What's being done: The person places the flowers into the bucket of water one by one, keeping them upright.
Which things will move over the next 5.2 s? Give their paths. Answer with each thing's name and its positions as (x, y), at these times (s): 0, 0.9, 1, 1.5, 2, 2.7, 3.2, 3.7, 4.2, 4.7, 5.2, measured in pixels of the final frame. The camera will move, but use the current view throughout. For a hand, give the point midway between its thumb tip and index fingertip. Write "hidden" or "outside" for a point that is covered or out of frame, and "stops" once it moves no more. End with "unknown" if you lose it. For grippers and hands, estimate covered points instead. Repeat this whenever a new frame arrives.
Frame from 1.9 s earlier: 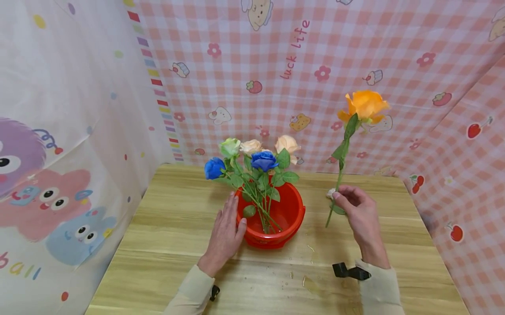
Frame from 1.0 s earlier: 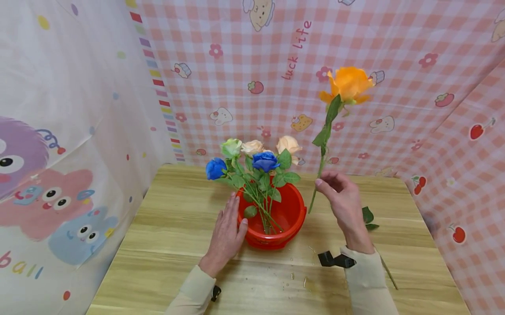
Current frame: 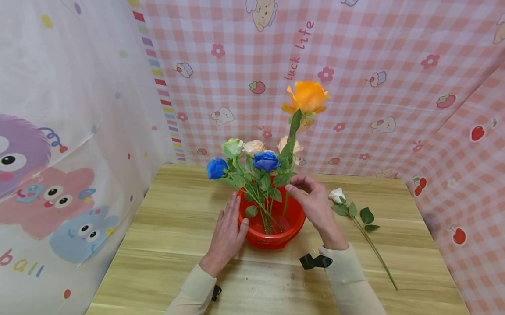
orange rose: (292, 143) (259, 162) (257, 163) (253, 166) (250, 169) (248, 173) stops
right hand: (285, 184) (267, 198) (265, 199) (259, 202) (257, 204) (256, 208) (255, 208) (261, 203) (279, 197) (294, 197) (313, 199)

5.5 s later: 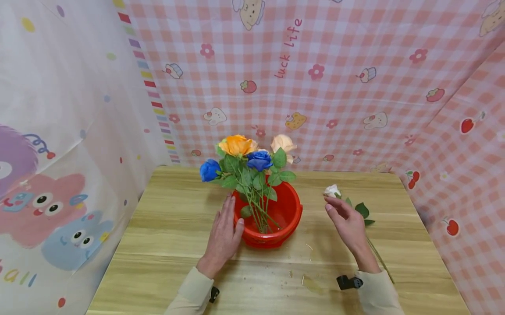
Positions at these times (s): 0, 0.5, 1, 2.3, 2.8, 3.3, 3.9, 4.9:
white rose: (353, 221) (353, 221) (353, 221) (353, 221) (355, 221) (354, 221) (358, 219) (363, 200)
right hand: (322, 200) (342, 207) (353, 216) (359, 231) (359, 233) (360, 235) (359, 235) (361, 220)

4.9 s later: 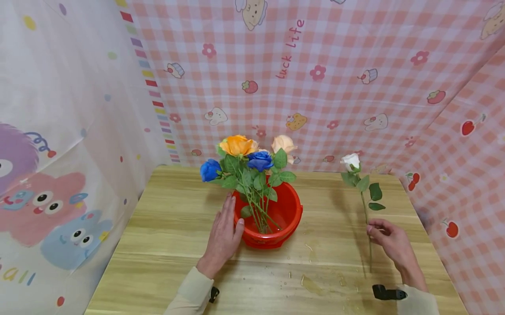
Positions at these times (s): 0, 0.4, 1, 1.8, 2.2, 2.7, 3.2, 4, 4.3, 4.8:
white rose: (364, 201) (364, 193) (360, 185) (349, 175) (335, 171) (319, 160) (306, 152) (279, 166) (269, 173) (257, 179)
right hand: (361, 221) (359, 215) (353, 209) (339, 203) (325, 199) (310, 192) (298, 184) (274, 190) (269, 195) (264, 200)

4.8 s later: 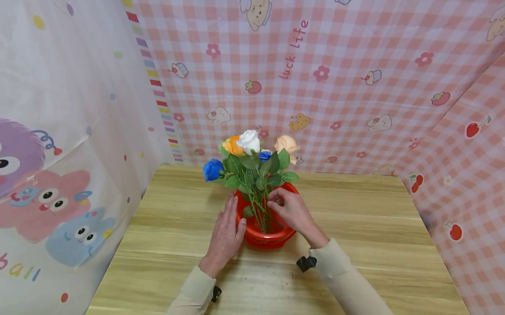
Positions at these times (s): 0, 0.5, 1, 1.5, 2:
white rose: (260, 179) (251, 184) (249, 185) (246, 188) (245, 190)
right hand: (267, 200) (262, 205) stops

